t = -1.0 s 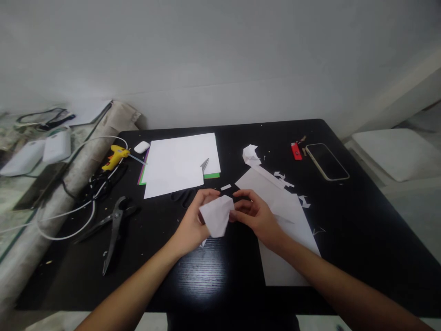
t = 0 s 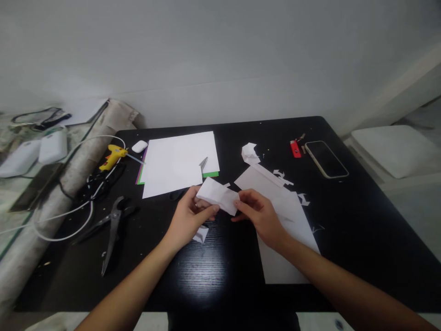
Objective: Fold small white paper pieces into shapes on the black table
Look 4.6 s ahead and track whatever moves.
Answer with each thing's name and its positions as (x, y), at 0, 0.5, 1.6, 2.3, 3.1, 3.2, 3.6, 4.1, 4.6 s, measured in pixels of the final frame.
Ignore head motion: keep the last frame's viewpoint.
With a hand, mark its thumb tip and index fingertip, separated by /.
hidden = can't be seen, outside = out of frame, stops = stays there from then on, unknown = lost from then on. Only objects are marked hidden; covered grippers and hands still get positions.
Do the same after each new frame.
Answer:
small folded white paper: (218, 196) (219, 200) (215, 211) (218, 216) (218, 214) (218, 215) (218, 215) (219, 208) (218, 205)
left hand: (222, 206)/(213, 195) (223, 209)/(213, 197) (218, 205)/(213, 205) (222, 211)/(223, 207) (221, 210)/(223, 206) (221, 210)/(223, 206) (216, 209)/(222, 210) (213, 202)/(216, 208) (220, 208)/(215, 204)
right hand: (233, 201)/(235, 200) (229, 210)/(232, 197) (228, 214)/(228, 206) (226, 215)/(228, 204) (229, 207)/(231, 205) (231, 206)/(230, 205) (232, 203)/(229, 204) (233, 204)/(230, 202) (229, 209)/(231, 203)

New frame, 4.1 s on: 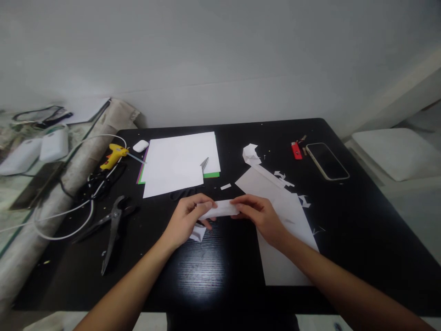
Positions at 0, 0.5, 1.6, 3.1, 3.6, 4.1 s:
small folded white paper: (220, 209) (218, 206) (224, 220) (214, 214) (212, 226) (211, 228)
left hand: (213, 202)/(217, 208) (220, 208)/(216, 204) (226, 217)/(230, 214) (220, 211)/(218, 208) (224, 220)/(222, 213) (225, 217)/(221, 212)
right hand: (234, 205)/(231, 203) (229, 209)/(231, 204) (226, 214)/(239, 208) (230, 218)/(232, 212) (233, 216)/(234, 214) (229, 218)/(227, 212)

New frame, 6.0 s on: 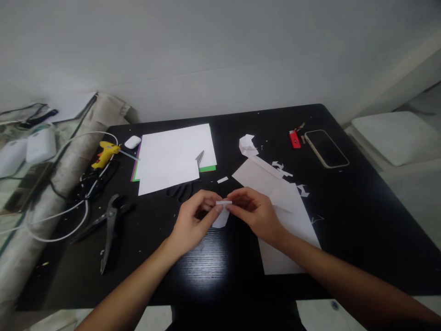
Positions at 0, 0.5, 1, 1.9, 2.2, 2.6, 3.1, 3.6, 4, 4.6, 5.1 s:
small folded white paper: (222, 214) (220, 215) (220, 212) (214, 209) (213, 209) (214, 208) (218, 210) (218, 213) (218, 212) (216, 210) (220, 219)

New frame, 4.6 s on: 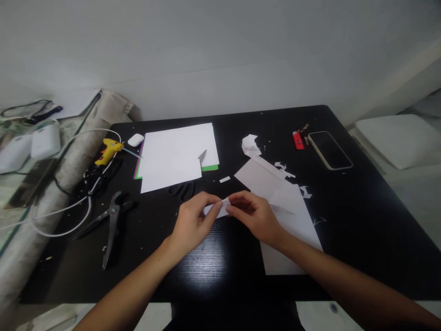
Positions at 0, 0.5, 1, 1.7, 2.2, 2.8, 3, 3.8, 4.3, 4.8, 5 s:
small folded white paper: (218, 209) (221, 218) (223, 219) (224, 218) (224, 219) (226, 219) stops

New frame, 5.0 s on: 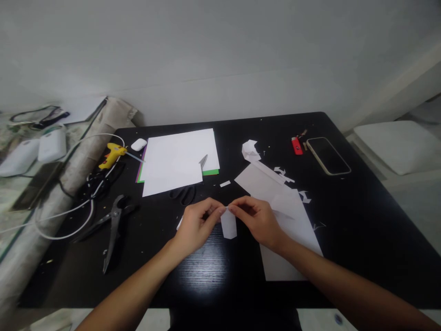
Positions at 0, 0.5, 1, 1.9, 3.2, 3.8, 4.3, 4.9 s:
small folded white paper: (228, 223) (226, 224) (229, 223) (228, 195) (237, 211) (226, 219) (223, 218) (221, 219)
left hand: (224, 208)/(225, 213) (221, 202)/(223, 203) (218, 206)/(223, 206) (222, 205)/(221, 209) (228, 211)/(225, 209) (225, 208)/(222, 202) (225, 206)/(220, 200) (225, 207)/(220, 213)
right hand: (228, 207)/(228, 208) (232, 205)/(226, 203) (228, 214)/(226, 207) (229, 206)/(228, 208) (226, 218)/(228, 201) (230, 209)/(232, 204) stops

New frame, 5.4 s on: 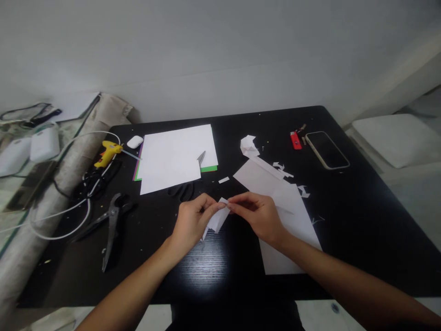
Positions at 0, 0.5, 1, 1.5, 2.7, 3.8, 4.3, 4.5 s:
small folded white paper: (219, 217) (220, 217) (219, 218) (219, 219) (231, 217) (217, 209) stops
left hand: (223, 203)/(216, 212) (222, 203)/(223, 205) (223, 203)/(223, 205) (222, 203)/(222, 204) (225, 204)/(222, 208) (225, 206)/(220, 199) (224, 207)/(222, 207) (224, 206)/(223, 208)

